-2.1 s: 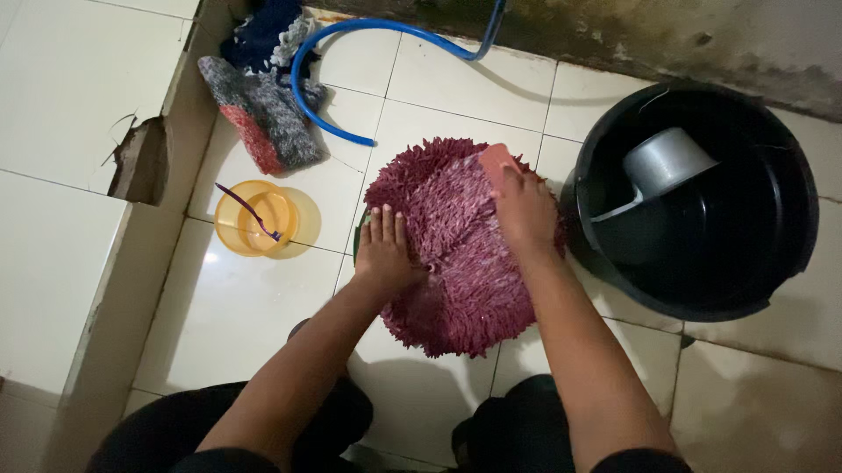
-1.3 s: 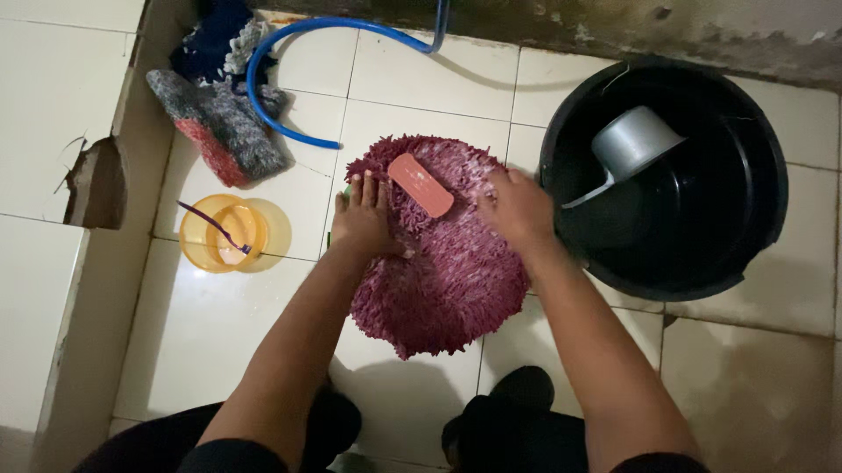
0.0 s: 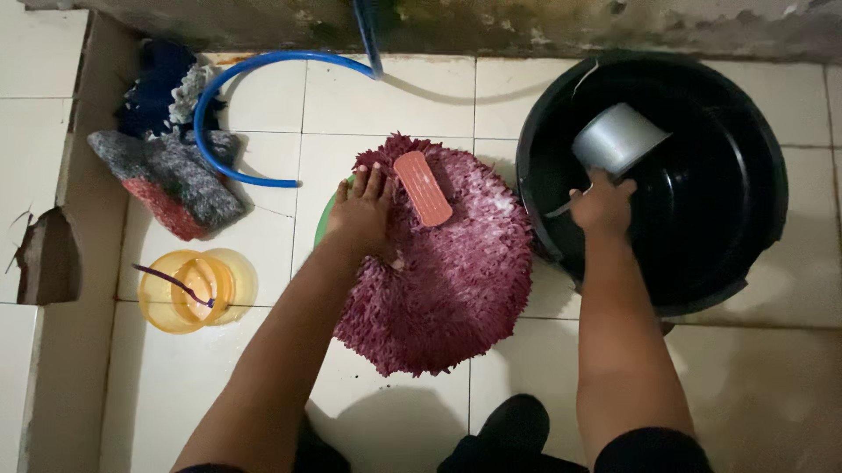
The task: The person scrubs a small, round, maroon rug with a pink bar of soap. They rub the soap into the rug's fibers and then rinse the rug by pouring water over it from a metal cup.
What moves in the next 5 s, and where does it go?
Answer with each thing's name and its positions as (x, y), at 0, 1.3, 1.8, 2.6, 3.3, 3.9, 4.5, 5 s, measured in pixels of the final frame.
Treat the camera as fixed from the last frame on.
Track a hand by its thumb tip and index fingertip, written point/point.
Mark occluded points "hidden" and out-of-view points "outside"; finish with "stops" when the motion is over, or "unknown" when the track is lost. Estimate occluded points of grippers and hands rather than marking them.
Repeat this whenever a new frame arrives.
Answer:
round maroon shaggy rug: (430, 256) (422, 258) (418, 239) (419, 256) (427, 262) (427, 254) (431, 255) (443, 237)
grey water dipper with handle: (617, 141) (608, 168) (561, 231) (515, 113) (447, 71) (429, 70) (434, 76) (434, 76)
left hand: (398, 270)/(390, 176) (391, 227)/(380, 184) (427, 270)/(399, 196) (436, 234)/(407, 173) (425, 260)/(389, 173) (420, 258)/(388, 180) (422, 256)/(385, 178) (419, 251)/(364, 199)
right hand: (575, 195)/(598, 169) (585, 184)/(586, 172) (545, 254)/(545, 247) (498, 161)/(496, 157) (459, 117)/(460, 111) (465, 109)/(458, 102) (477, 114)/(477, 104) (439, 221)/(440, 184)

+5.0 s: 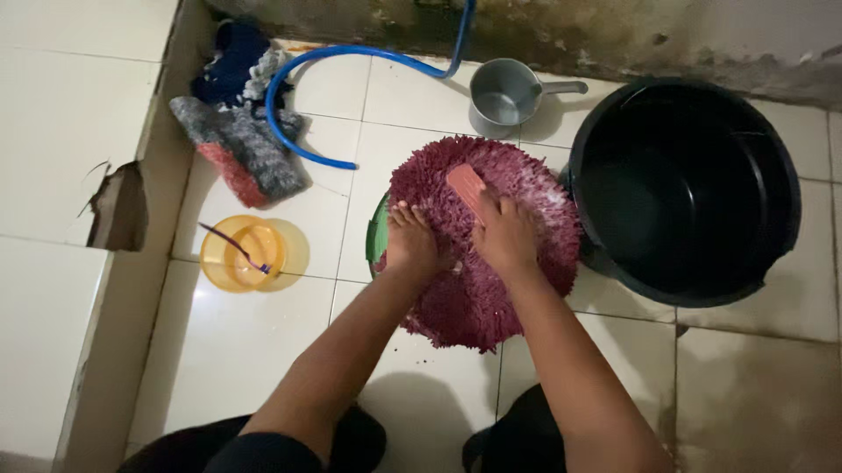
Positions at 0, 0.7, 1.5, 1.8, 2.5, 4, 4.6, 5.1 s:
pink soap-shaped scrub brush: (471, 192) (474, 206) (483, 183) (437, 186) (505, 177) (435, 167) (438, 178) (450, 173)
left hand: (457, 254)/(410, 200) (434, 248)/(422, 231) (432, 301)/(422, 257) (429, 298)/(415, 267) (416, 282)/(404, 252) (419, 259)/(398, 218) (411, 265)/(394, 219) (423, 267)/(392, 216)
right hand: (479, 228)/(484, 193) (477, 228)/(484, 211) (471, 191)/(479, 180) (435, 182)/(447, 179) (507, 202)/(509, 175) (433, 185)/(441, 176) (449, 194)/(458, 202) (467, 180)/(467, 200)

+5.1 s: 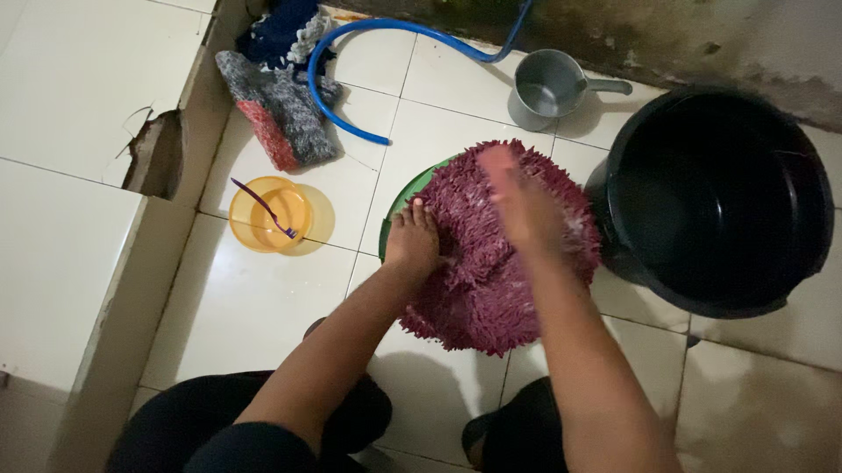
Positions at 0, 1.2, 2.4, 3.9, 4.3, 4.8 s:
round maroon shaggy rug: (497, 247) (499, 249) (497, 263) (495, 251) (479, 249) (487, 250)
pink soap-shaped scrub brush: (501, 172) (484, 189) (551, 231) (498, 191) (461, 207) (436, 203)
left hand: (451, 262)/(426, 206) (450, 261)/(427, 206) (450, 263)/(415, 276) (402, 243)/(402, 229) (362, 236)/(356, 229) (444, 273)/(415, 207)
right hand: (511, 180)/(505, 200) (488, 202)/(494, 197) (537, 247)/(565, 224) (497, 221)/(500, 191) (472, 224)/(478, 201) (437, 230)/(433, 201)

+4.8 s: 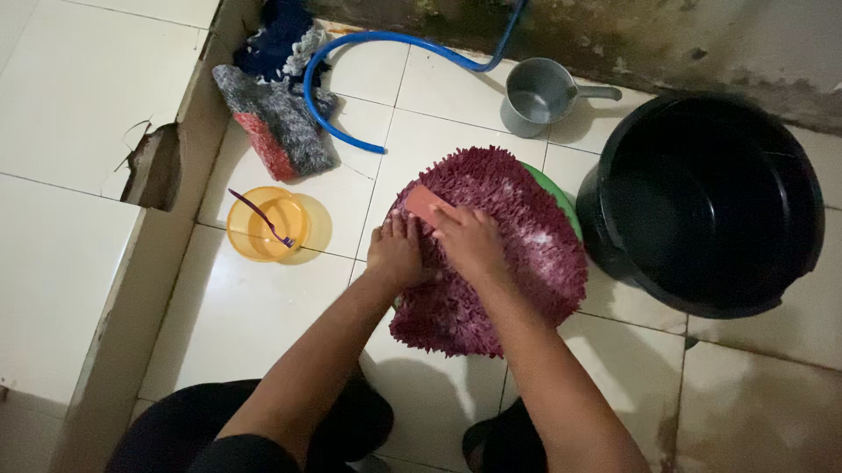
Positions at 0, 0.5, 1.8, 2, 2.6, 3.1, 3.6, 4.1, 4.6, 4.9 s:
pink soap-shaped scrub brush: (430, 206) (439, 194) (511, 219) (549, 216) (510, 200) (509, 167) (515, 161) (546, 224) (522, 225) (484, 235)
left hand: (441, 276)/(410, 211) (435, 280)/(408, 217) (434, 276)/(403, 209) (437, 279)/(405, 208) (437, 276)/(405, 216) (433, 277)/(417, 226) (437, 281)/(419, 226) (431, 276)/(406, 220) (418, 271)/(403, 257) (423, 276)/(401, 258)
right hand: (432, 233)/(427, 204) (444, 204)/(451, 198) (511, 239)/(517, 224) (534, 235)/(547, 227) (510, 219)/(523, 203) (501, 154)/(513, 165) (509, 171)/(517, 169) (539, 249)/(545, 221) (527, 242)/(534, 244) (487, 261)/(496, 223)

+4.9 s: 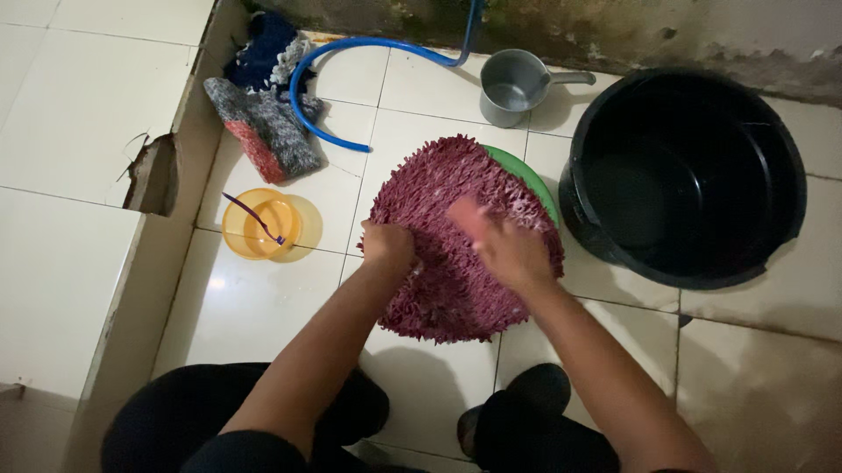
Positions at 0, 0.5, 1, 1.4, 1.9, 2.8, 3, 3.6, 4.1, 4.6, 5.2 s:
round maroon shaggy rug: (460, 240) (462, 237) (464, 236) (462, 235) (464, 240) (464, 245) (462, 244) (468, 248) (465, 254) (444, 238) (429, 238)
pink soap-shaped scrub brush: (471, 219) (469, 195) (471, 142) (456, 150) (459, 200) (511, 203) (446, 231) (482, 259) (520, 259) (509, 226) (512, 205)
left hand: (415, 264)/(393, 248) (430, 272)/(407, 209) (423, 263)/(410, 215) (424, 260)/(410, 212) (423, 268)/(407, 216) (419, 253)/(409, 210) (426, 272)/(405, 214) (432, 243)/(404, 225) (425, 241)/(395, 179) (392, 231)/(346, 199) (328, 182)/(318, 181)
right hand: (476, 245)/(483, 207) (470, 219)/(479, 180) (468, 141)/(476, 149) (464, 161)/(453, 167) (461, 214)/(467, 204) (503, 230)/(514, 206) (453, 259)/(455, 232) (482, 280)/(503, 248) (513, 280)/(522, 271) (511, 243)/(520, 228) (514, 218)/(519, 206)

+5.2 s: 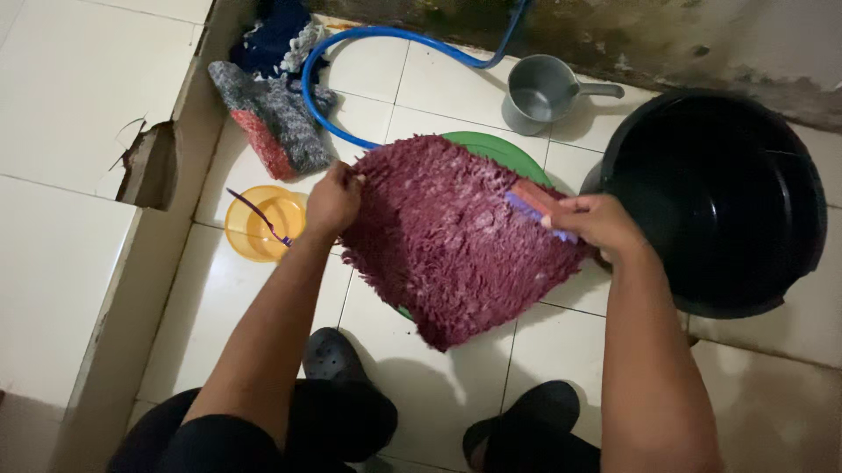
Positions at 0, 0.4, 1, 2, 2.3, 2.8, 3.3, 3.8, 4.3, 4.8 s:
round maroon shaggy rug: (458, 238) (443, 226) (464, 221) (465, 229) (465, 230) (468, 227) (465, 231) stops
pink soap-shaped scrub brush: (542, 209) (489, 151) (484, 188) (466, 177) (450, 175) (416, 179) (441, 182) (504, 186) (532, 189) (450, 215)
left hand: (361, 176)/(349, 175) (345, 193)/(329, 191) (417, 242)/(381, 184) (419, 251)/(386, 212) (410, 235)/(382, 180) (407, 223)/(380, 179) (406, 229)/(378, 179) (412, 236)/(376, 179) (410, 230)/(376, 177) (400, 217)/(376, 173)
right hand: (545, 221)/(547, 211) (490, 180)/(504, 148) (494, 196)/(496, 217) (455, 202)/(465, 181) (447, 195)/(452, 182) (413, 183)/(430, 173) (429, 192)/(449, 204) (496, 198)/(508, 190) (523, 195)/(538, 210) (446, 225)/(458, 235)

